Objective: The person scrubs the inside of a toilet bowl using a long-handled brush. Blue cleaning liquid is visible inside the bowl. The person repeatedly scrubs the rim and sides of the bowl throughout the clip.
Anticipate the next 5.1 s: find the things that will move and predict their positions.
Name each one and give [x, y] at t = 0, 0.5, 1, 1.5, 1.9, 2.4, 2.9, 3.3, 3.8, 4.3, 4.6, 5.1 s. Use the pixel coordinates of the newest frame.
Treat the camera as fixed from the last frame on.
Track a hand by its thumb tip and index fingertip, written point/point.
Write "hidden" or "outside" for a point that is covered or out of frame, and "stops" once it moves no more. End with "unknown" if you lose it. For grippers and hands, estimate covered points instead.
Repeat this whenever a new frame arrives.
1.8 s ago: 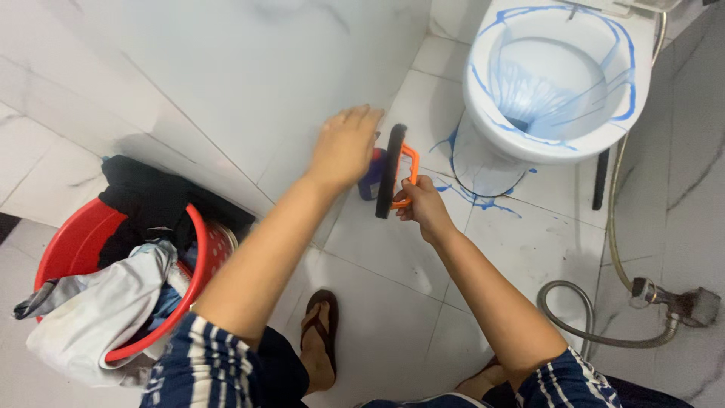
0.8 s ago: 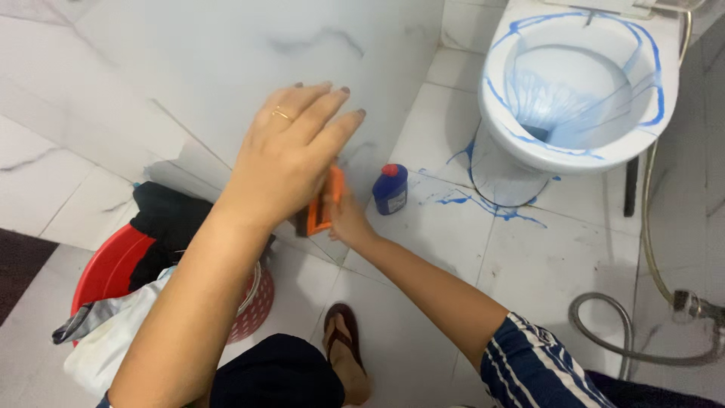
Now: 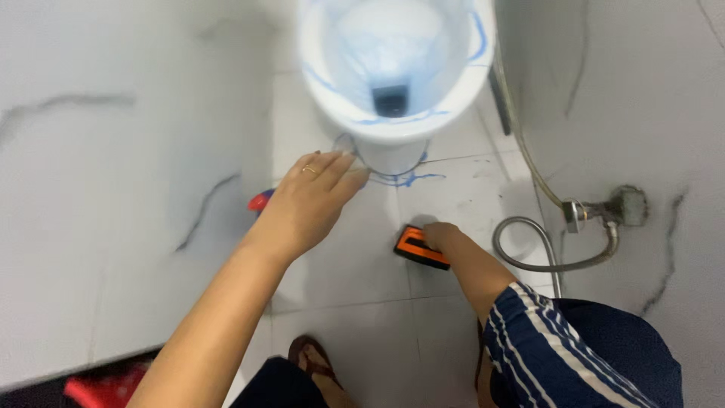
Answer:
black long-handled toilet brush: [498, 100] [495, 83] [492, 68] [474, 111] [459, 147] [468, 143] [478, 138] [487, 134] [631, 156] [511, 61] [415, 73] [397, 85]
left hand: [334, 193]/[362, 171] [430, 185]/[453, 172] [446, 206]/[467, 202] [458, 150]/[482, 131] [445, 129]/[467, 109] [387, 80]/[411, 56] [363, 75]/[370, 60] [331, 100]/[359, 76] [333, 70]/[347, 42] [357, 80]/[355, 62] [360, 67]/[358, 43] [336, 71]/[349, 39]
right hand: [425, 243]/[428, 240] [476, 150]/[481, 131] [496, 135]/[502, 140] [466, 157]/[482, 163] [455, 170]/[462, 153] [457, 181]/[467, 180] [477, 162]/[486, 162] [509, 167]/[506, 175] outside [675, 58]/[653, 56] [503, 19]/[504, 29] [438, 43]/[438, 38]

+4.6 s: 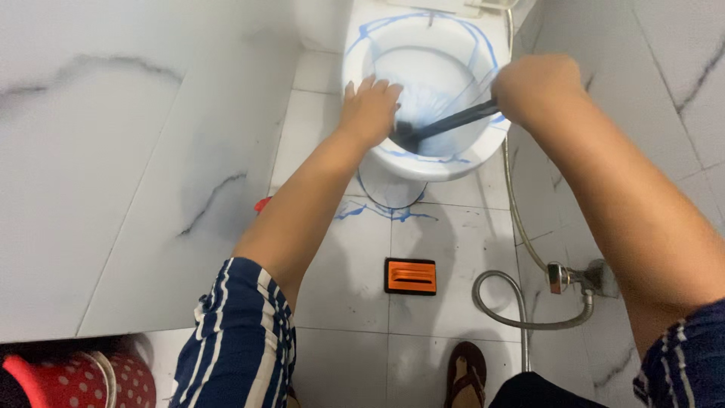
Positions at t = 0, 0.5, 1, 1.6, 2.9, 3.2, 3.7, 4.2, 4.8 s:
black long-handled toilet brush: [455, 120] [431, 130] [415, 138] [428, 130] [430, 141] [435, 125] stops
left hand: [396, 108]/[398, 90] [375, 105]/[391, 84] [386, 111]/[402, 93] [407, 138]/[431, 91] [453, 129]/[443, 119] [461, 116]/[453, 101] [451, 117]/[439, 111] [442, 126]/[437, 117] [399, 99]/[414, 76]
right hand: [518, 101]/[516, 108] [460, 106]/[460, 102] [437, 127]/[439, 121] [448, 112]/[452, 106] [430, 115]/[436, 105] [443, 90]/[460, 84] [432, 95]/[446, 88] [431, 104]/[443, 107] [459, 111]/[459, 105]

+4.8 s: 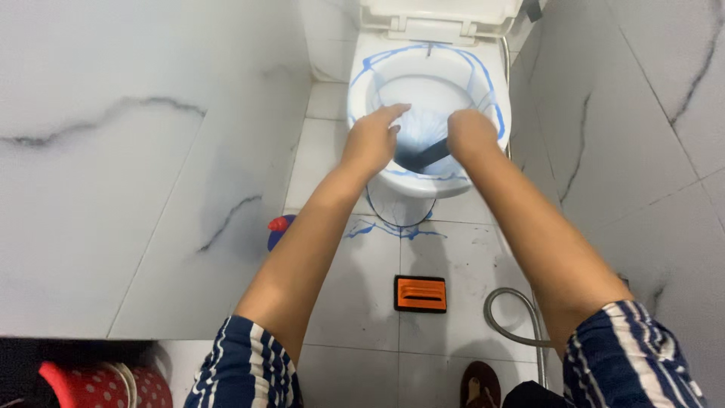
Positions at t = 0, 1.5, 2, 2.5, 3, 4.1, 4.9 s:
black long-handled toilet brush: [433, 153] [419, 136] [423, 125] [447, 123] [449, 119] [415, 120] [439, 142]
left hand: [394, 128]/[406, 106] [374, 136]/[395, 104] [386, 144]/[406, 110] [408, 156]/[433, 120] [404, 160]/[425, 122] [436, 148]/[448, 130] [416, 148]/[425, 108]
right hand: [455, 134]/[455, 129] [443, 128]/[454, 132] [451, 138]/[453, 139] [462, 150]/[463, 151] [476, 148]/[478, 152] [458, 166]/[465, 167] [471, 174]/[474, 173]

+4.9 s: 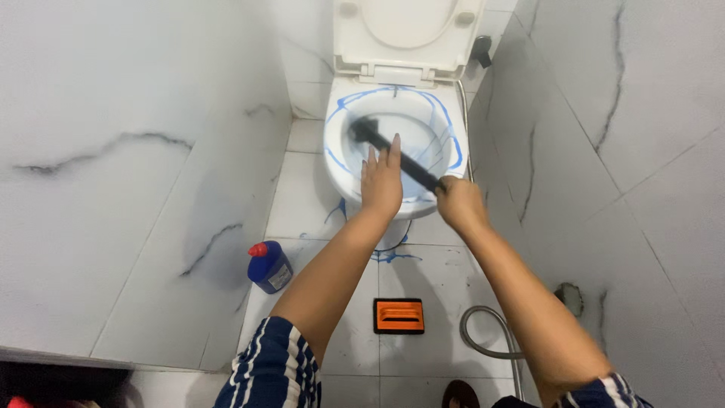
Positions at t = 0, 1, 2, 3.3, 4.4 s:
black long-handled toilet brush: [409, 165] [382, 158] [389, 162] [396, 177] [395, 171]
left hand: [390, 171]/[395, 136] [412, 182]/[420, 151] [397, 180]/[411, 160] [390, 187]/[408, 168] [364, 181]/[359, 153]
right hand: [440, 193]/[442, 192] [417, 180]/[424, 185] [419, 181]/[426, 183] [423, 189]/[424, 187] [428, 180]/[425, 179]

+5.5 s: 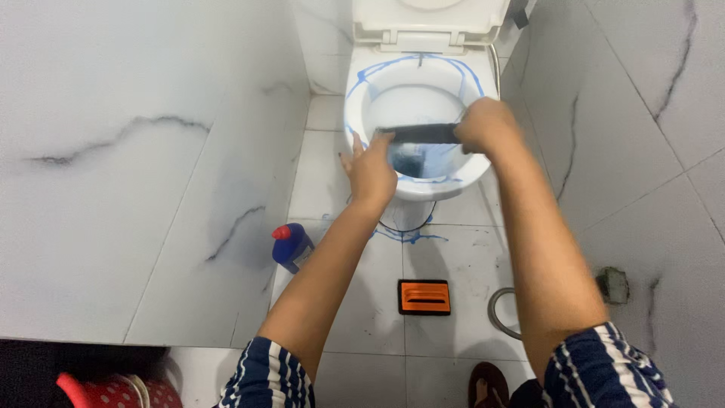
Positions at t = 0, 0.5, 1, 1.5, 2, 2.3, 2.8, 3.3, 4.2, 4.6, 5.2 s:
black long-handled toilet brush: [425, 134] [410, 145] [427, 156] [433, 151] [424, 144] [419, 162] [425, 161] [463, 117] [453, 125] [449, 126] [444, 130]
left hand: [383, 165]/[392, 136] [383, 160]/[390, 128] [371, 155]/[382, 129] [378, 156]/[387, 132] [368, 153]/[377, 127] [368, 156]/[379, 127] [369, 153]/[375, 126] [383, 153]/[390, 126] [385, 156]/[390, 129] [393, 153]/[397, 126] [437, 155]/[436, 113]
right hand: [462, 142]/[468, 137] [438, 136]/[439, 133] [461, 153]/[463, 154] [457, 157]/[461, 150] [461, 142]/[462, 148] [438, 152]/[446, 145] [466, 154]/[467, 150] [487, 138]/[488, 137] [499, 136]/[498, 136] [493, 135]/[495, 138] [481, 134]/[484, 129]

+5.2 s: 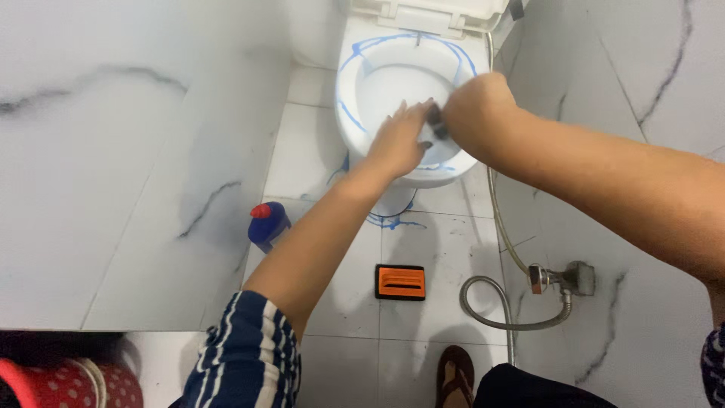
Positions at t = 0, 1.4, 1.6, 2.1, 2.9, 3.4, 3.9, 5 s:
black long-handled toilet brush: [437, 121] [438, 138] [423, 128] [452, 125] [438, 131] [432, 131] [421, 136] [417, 139]
left hand: [427, 147]/[430, 104] [436, 159]/[438, 119] [418, 152]/[431, 118] [412, 159]/[426, 120] [411, 161]/[423, 129] [419, 166]/[419, 128] [422, 154]/[416, 126] [426, 160]/[406, 127]
right hand: [474, 129]/[477, 124] [466, 128]/[469, 131] [461, 138]/[462, 141] [487, 124]/[486, 127] [461, 125]/[461, 123] [453, 125]/[453, 121] [432, 133]/[438, 123] [446, 124]/[444, 124]

